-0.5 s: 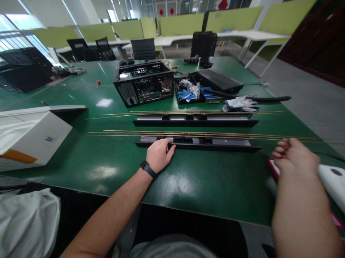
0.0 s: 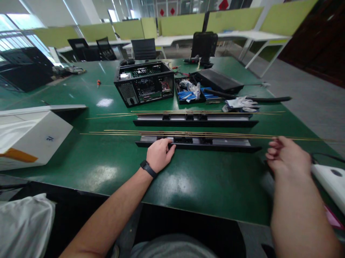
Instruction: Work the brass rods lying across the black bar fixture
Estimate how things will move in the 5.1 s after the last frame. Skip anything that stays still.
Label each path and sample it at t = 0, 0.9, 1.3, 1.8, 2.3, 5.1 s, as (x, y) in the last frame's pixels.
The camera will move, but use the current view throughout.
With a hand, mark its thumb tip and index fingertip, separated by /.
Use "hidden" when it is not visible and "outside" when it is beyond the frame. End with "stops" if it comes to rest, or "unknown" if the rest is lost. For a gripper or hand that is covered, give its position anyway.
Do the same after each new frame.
long thin brass rod: (215, 136) (188, 135) (191, 136) (209, 136) (212, 137) (217, 136)
right hand: (274, 139)/(275, 139) (239, 136)/(239, 138) (242, 136)/(244, 138) (270, 140)/(272, 141) (267, 140)/(271, 140) (262, 139)/(265, 139)

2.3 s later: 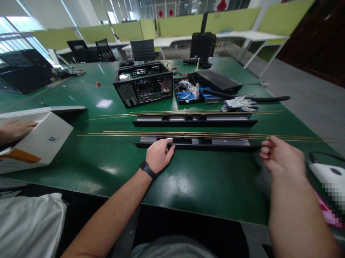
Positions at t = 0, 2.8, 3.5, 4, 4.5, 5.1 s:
long thin brass rod: (211, 136) (217, 136) (195, 135) (191, 135) (192, 136) (187, 136)
right hand: (266, 139)/(270, 139) (262, 138)/(264, 138) (241, 136)/(239, 139) (239, 136)/(237, 139) (239, 136)/(238, 139) (234, 136)/(231, 139)

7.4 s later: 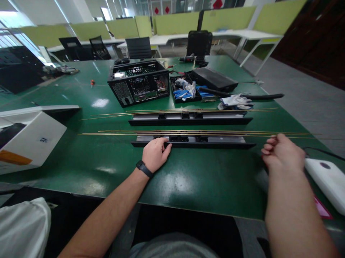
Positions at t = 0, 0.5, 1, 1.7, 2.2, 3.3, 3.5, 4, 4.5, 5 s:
long thin brass rod: (212, 134) (184, 134) (178, 134) (203, 134) (190, 134) (205, 134) (207, 134) (197, 133) (191, 133) (189, 135)
right hand: (272, 137)/(273, 138) (237, 133)/(235, 135) (231, 134)/(226, 136) (260, 134)/(260, 136) (243, 134)/(245, 135) (261, 135)/(263, 136) (262, 135)/(264, 136) (248, 134)/(248, 135) (237, 134)/(233, 136) (236, 133)/(233, 136)

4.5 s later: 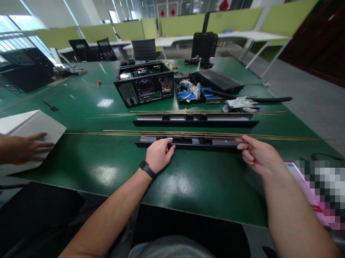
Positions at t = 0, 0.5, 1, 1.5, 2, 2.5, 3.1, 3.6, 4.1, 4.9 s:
long thin brass rod: (195, 135) (193, 136) (193, 137) (192, 137) (191, 138) (191, 137) (210, 136) (196, 135) (191, 134) hidden
right hand: (242, 137)/(238, 139) (241, 135)/(238, 139) (240, 134)/(240, 139) (240, 135)/(240, 140) (240, 135)/(240, 140) (240, 136)/(240, 139) (267, 139)/(267, 141) (246, 137)/(242, 139) (236, 136)/(232, 139) unknown

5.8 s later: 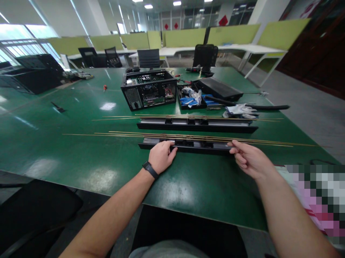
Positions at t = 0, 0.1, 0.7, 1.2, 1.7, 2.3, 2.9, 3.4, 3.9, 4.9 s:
long thin brass rod: (191, 138) (192, 139) (226, 141) (205, 139) (189, 139) (192, 139) (223, 140) (205, 139) (187, 139) (215, 141)
right hand: (230, 140)/(229, 143) (233, 140)/(233, 143) (277, 147)/(281, 146) (254, 143)/(254, 143) (230, 141)/(228, 143) (238, 141)/(237, 142) (277, 147)/(280, 147) (254, 142)/(255, 143) (229, 140)/(227, 143) (267, 144)/(270, 145)

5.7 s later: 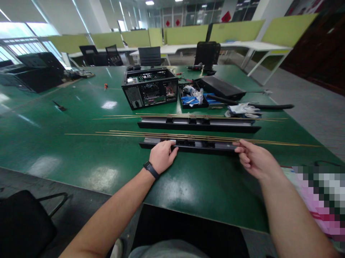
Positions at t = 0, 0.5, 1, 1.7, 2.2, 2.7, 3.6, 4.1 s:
long thin brass rod: (195, 139) (209, 140) (209, 140) (192, 139) (219, 141) (210, 140) (194, 139) (206, 139)
right hand: (240, 142)/(235, 142) (262, 143)/(263, 144) (263, 143)/(262, 144) (235, 142)/(231, 142) (273, 147)/(275, 146) unknown

